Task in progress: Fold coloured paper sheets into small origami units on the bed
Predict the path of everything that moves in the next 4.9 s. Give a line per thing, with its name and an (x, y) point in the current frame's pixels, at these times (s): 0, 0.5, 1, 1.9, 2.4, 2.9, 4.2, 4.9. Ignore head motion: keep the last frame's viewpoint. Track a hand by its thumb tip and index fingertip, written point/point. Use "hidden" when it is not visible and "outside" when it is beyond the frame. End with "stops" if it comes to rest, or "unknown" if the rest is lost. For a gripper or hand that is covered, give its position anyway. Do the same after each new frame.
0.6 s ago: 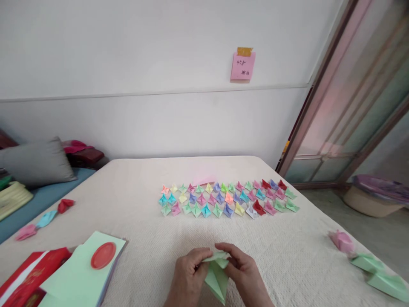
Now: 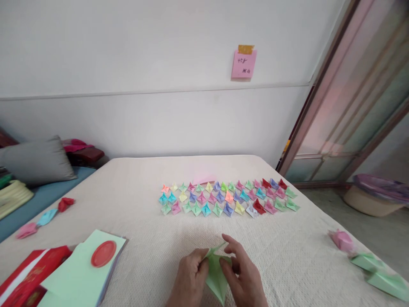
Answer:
light green folded origami paper: (216, 274) (216, 278) (209, 263) (213, 261) (216, 268) (217, 260) stops
left hand: (209, 258)/(220, 265) (215, 258)/(217, 272) (210, 253)/(213, 264) (217, 263)/(212, 247) (220, 271)/(213, 244) (212, 260)/(204, 234) outside/(220, 266) outside/(220, 265)
right hand: (225, 257)/(221, 243) (217, 257)/(217, 267) (220, 269)/(217, 275) (222, 254)/(225, 251) (223, 265)/(221, 250) (221, 264)/(219, 249) (229, 262)/(216, 255) (227, 259)/(217, 258)

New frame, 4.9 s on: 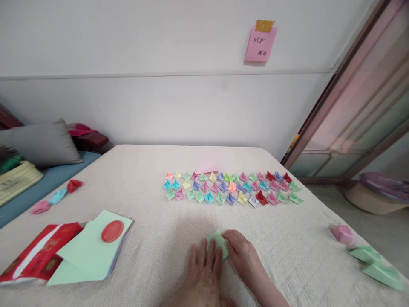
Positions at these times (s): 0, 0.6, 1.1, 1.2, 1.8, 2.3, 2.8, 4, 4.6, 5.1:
light green folded origami paper: (217, 242) (216, 244) (217, 247) (220, 246) (215, 244) (212, 248) (216, 248) (219, 261) (219, 276) (220, 248)
left hand: outside/(221, 248) outside/(220, 252) (224, 261)/(216, 252) (224, 261)/(217, 249) (216, 261)/(214, 247) (201, 244)/(207, 246) (203, 238)/(200, 236) (208, 263)/(209, 250) (210, 280)/(212, 247) (209, 260)/(215, 235)
right hand: (229, 243)/(219, 242) (227, 252)/(223, 252) (233, 252)/(230, 249) (232, 252)/(230, 251) (216, 260)/(218, 262) (212, 262)/(216, 262) (229, 249)/(224, 250) (229, 254)/(221, 245) (233, 275)/(225, 265) (236, 258)/(236, 259)

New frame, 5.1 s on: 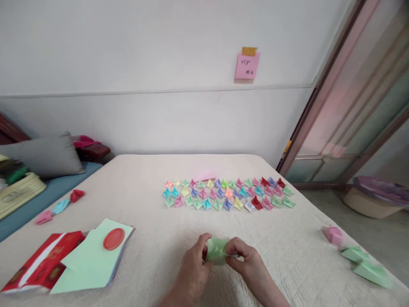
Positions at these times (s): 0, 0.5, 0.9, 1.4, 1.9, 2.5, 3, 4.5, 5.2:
light green folded origami paper: (217, 251) (220, 262) (215, 266) (217, 266) (215, 267) (212, 268) (211, 265) (217, 265) (217, 265)
left hand: (207, 263)/(212, 239) (208, 262)/(212, 259) (206, 265)/(204, 258) (204, 270)/(208, 266) (206, 265)/(205, 264) (208, 258)/(206, 258) (196, 266)/(204, 268) (212, 287)/(217, 273) (209, 290)/(216, 274)
right hand: (231, 259)/(231, 260) (230, 259)/(229, 253) (225, 262)/(224, 258) (232, 266)/(223, 255) (225, 263)/(217, 259) (220, 267)/(213, 270) (222, 279)/(214, 281) (237, 275)/(229, 271) (233, 269)/(233, 274)

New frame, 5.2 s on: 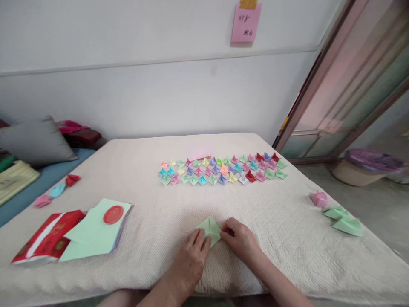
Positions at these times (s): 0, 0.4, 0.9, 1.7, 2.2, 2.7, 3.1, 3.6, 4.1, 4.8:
left hand: (204, 249)/(210, 237) (205, 251)/(210, 237) (207, 252)/(211, 238) (195, 251)/(206, 235) (195, 255)/(208, 239) (196, 261)/(208, 244) (193, 261)/(208, 244) (199, 252)/(202, 232) (198, 253)/(201, 238) (199, 239)/(200, 229)
right hand: (225, 232)/(225, 236) (227, 231)/(224, 234) (219, 242)/(216, 247) (219, 243)/(209, 240) (219, 240)/(212, 242) (219, 247)/(207, 237) (219, 246)/(208, 238) (219, 245)/(209, 239) (221, 240)/(221, 247) (223, 236)/(215, 222)

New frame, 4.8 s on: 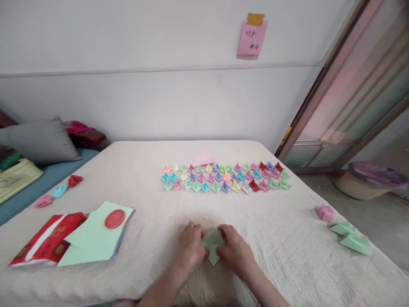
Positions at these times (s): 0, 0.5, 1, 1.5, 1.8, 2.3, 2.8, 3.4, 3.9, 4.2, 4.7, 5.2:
light green folded origami paper: (213, 245) (214, 234) (212, 246) (210, 241) (211, 241) (210, 240) (209, 238) (209, 238) (211, 240) (210, 239) (211, 238) (209, 240)
left hand: (201, 249)/(202, 238) (199, 233)/(208, 235) (200, 252)/(207, 254) (202, 240)/(202, 246) (202, 240)/(202, 244) (202, 239)/(201, 243) (211, 266)/(215, 245) (233, 303)/(215, 247) (233, 300)/(216, 246) (226, 290)/(215, 247) (211, 275)/(215, 246) (207, 277)/(201, 243)
right hand: (226, 247)/(218, 232) (227, 234)/(219, 235) (225, 249)/(219, 254) (223, 239)/(223, 247) (222, 239)/(221, 246) (222, 240)/(221, 246) (223, 240)/(221, 245) (222, 240)/(221, 246) (235, 242)/(233, 245) (230, 267)/(216, 252) (220, 266)/(211, 250) (219, 263)/(210, 249)

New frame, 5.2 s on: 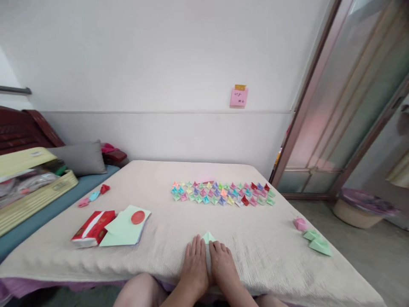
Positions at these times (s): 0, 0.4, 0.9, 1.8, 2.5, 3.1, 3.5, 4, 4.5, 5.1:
light green folded origami paper: (208, 238) (206, 237) (205, 238) (209, 231) (206, 205) (207, 212) (207, 212) (207, 203) (209, 206) (210, 205)
left hand: (206, 265)/(202, 241) (209, 273)/(204, 240) (198, 266)/(200, 232) (205, 238)/(199, 225) (208, 208)/(205, 209) (208, 206)/(206, 206) (207, 204)/(206, 210) stops
right hand: (216, 254)/(209, 244) (209, 250)/(205, 246) (200, 256)/(200, 249) (216, 231)/(213, 236) (207, 201)/(210, 209) (206, 209)/(211, 217) (208, 209)/(212, 217) (214, 204)/(214, 205) (213, 208)/(214, 210) (213, 204)/(213, 210)

